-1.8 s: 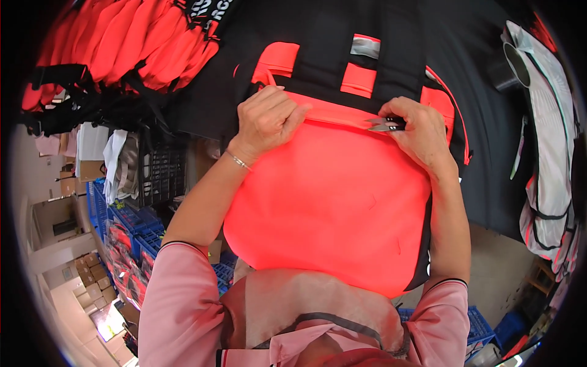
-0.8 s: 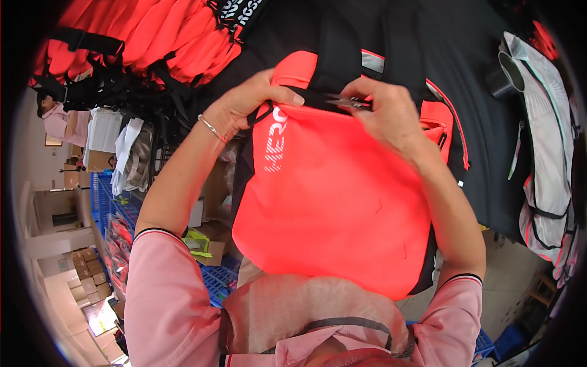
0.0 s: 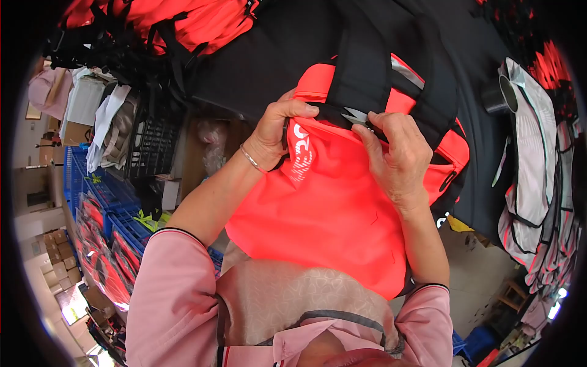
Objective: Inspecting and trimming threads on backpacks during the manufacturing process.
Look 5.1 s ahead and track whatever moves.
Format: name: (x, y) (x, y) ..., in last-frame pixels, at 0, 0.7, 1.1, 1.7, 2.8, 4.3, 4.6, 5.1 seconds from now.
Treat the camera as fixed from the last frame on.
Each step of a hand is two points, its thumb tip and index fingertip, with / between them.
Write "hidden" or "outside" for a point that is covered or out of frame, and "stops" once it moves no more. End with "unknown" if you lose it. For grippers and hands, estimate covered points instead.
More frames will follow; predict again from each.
neon red and black HERO backpack: (330, 188) (329, 190) (343, 186) (338, 174) (321, 174) (334, 191) (327, 192) (343, 179)
black thread snips: (363, 120) (360, 114) (399, 126) (430, 110) (360, 58) (394, 66) (392, 65) (389, 69)
left hand: (313, 107)/(319, 93) (317, 105)/(322, 91) (307, 105)/(316, 87) (295, 115)/(300, 66) (274, 181)/(266, 153) (264, 223)/(259, 214) (266, 220)/(255, 209) (233, 196)/(231, 163)
right hand: (358, 127)/(376, 121) (359, 118)/(374, 115) (392, 129)/(407, 125) (417, 107)/(428, 101) (339, 71)/(346, 32) (373, 72)/(386, 47) (371, 73)/(384, 47) (378, 71)/(383, 57)

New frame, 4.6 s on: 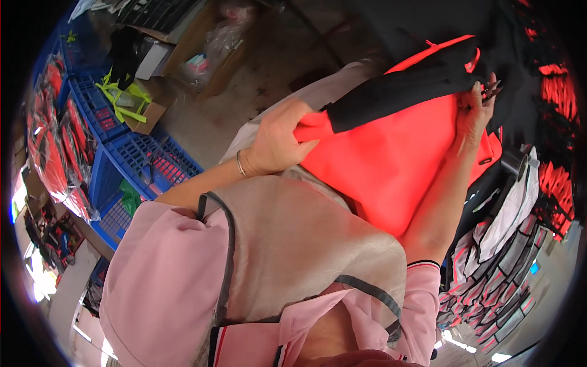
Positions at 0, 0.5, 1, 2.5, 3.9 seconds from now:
neon red and black HERO backpack: (393, 142) (390, 134) (388, 127) (427, 118) (441, 148)
black thread snips: (489, 91) (486, 92) (469, 113) (512, 87) (482, 171)
left hand: (315, 137)/(313, 119) (302, 91)/(318, 52) (383, 38)/(367, 37) (447, 90)/(464, 77) (448, 163)/(462, 158)
right hand: (475, 82)/(490, 73) (481, 87)/(486, 79) (462, 103)/(469, 97) (513, 87)/(509, 90) (479, 180)/(478, 169)

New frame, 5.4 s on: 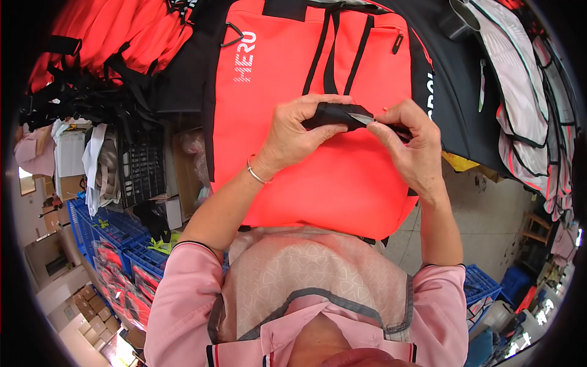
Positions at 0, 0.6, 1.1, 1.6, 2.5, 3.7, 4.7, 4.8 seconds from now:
neon red and black HERO backpack: (316, 115) (315, 109) (318, 126) (323, 138) (313, 130) (299, 126) (299, 132) (298, 132)
black thread snips: (374, 123) (417, 32) (426, 84) (416, 193) (367, 207) (359, 192) (339, 185) (339, 187)
left hand: (344, 127)/(350, 111) (364, 216)/(356, 197) (357, 202)/(358, 177) (343, 244)/(343, 234) (340, 205)/(346, 190) (319, 189)/(326, 174) (314, 191)/(327, 185) (313, 192)/(327, 186)
right hand: (375, 126)/(384, 122) (404, 31)/(410, 31) (413, 82)/(413, 85) (400, 189)/(407, 192) (367, 205)/(367, 195) (359, 199)/(366, 183) (355, 195)/(346, 177) (355, 196)/(346, 177)

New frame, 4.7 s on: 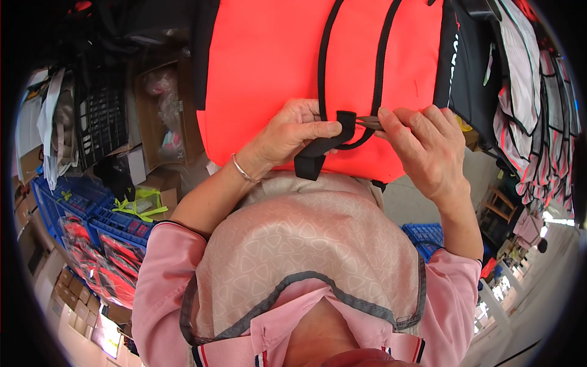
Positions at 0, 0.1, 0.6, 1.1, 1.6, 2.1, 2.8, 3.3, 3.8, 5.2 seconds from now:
black thread snips: (373, 122) (375, 124) (374, 126) (389, 124) (376, 121) (414, 108) (426, 157) (383, 124) (377, 124) (395, 121)
left hand: (340, 126)/(349, 122) (340, 127)/(351, 123) (342, 127)/(351, 124) (343, 122)/(350, 119) (342, 120)/(353, 118) (344, 120)/(354, 116) (351, 122)/(357, 111) (351, 122)/(358, 116) (347, 124)/(353, 125) (354, 120)/(359, 110)
right hand: (387, 136)/(387, 114) (388, 136)/(388, 114) (390, 134)/(387, 118) (393, 136)/(399, 115) (385, 133)/(391, 113) (391, 127)/(399, 101) (393, 176)/(403, 156) (385, 135)/(397, 123) (381, 135)/(391, 126) (398, 130)/(410, 127)

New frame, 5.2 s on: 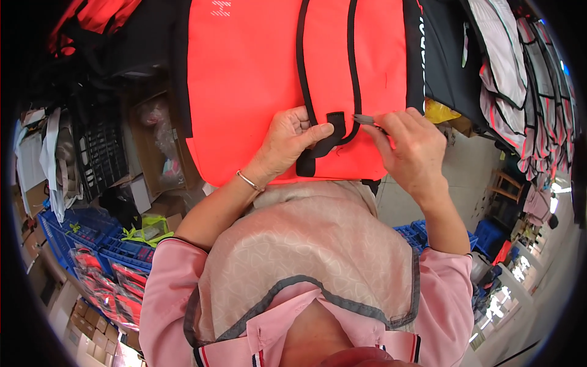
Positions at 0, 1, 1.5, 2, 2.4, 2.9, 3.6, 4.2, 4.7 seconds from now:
neon red and black HERO backpack: (298, 60) (301, 60) (303, 66) (299, 68) (301, 52) (306, 45) (306, 49) (298, 45) (304, 32)
black thread snips: (367, 120) (387, 122) (378, 120) (368, 122) (393, 110) (443, 3) outside outside outside
left hand: (328, 126)/(334, 116) (335, 117)/(339, 112) (345, 117)/(348, 115) (339, 121)/(349, 124) (351, 129)/(353, 130) (365, 98)/(372, 49) outside outside outside
right hand: (372, 128)/(382, 124) (386, 127)/(396, 118) (379, 130)/(393, 121) (375, 129)/(388, 124) (391, 113)/(400, 102) (440, 1)/(431, 2) outside outside outside

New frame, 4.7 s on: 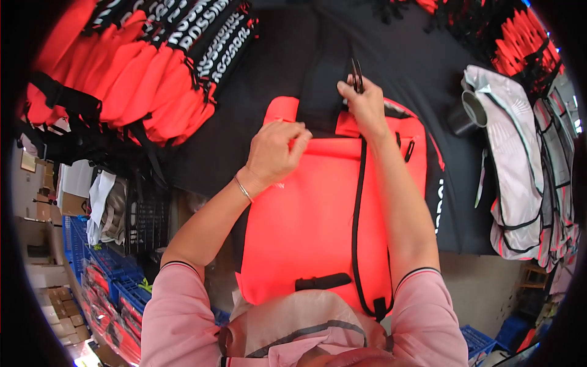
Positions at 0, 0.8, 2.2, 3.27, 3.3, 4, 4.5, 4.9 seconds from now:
neon red and black HERO backpack: (330, 204) (344, 250) (326, 238) (321, 247) (321, 247) (319, 244) (317, 247) (320, 251)
black thread snips: (357, 77) (461, 164) (364, 257) (400, 255) (393, 262) (387, 299) (358, 267) (349, 257)
left hand: (303, 132)/(301, 119) (384, 208)/(401, 172) (344, 262)/(348, 252) (292, 296)/(283, 277) (295, 301)/(288, 284) (313, 285)/(316, 276) (317, 294)/(324, 276) (315, 285)/(315, 291)
right hand: (340, 84)/(346, 89) (438, 152)/(439, 151) (362, 263)/(372, 257) (383, 254)/(387, 248) (371, 260)/(375, 252) (364, 302)/(372, 287) (342, 266)/(349, 270) (335, 259)/(336, 264)

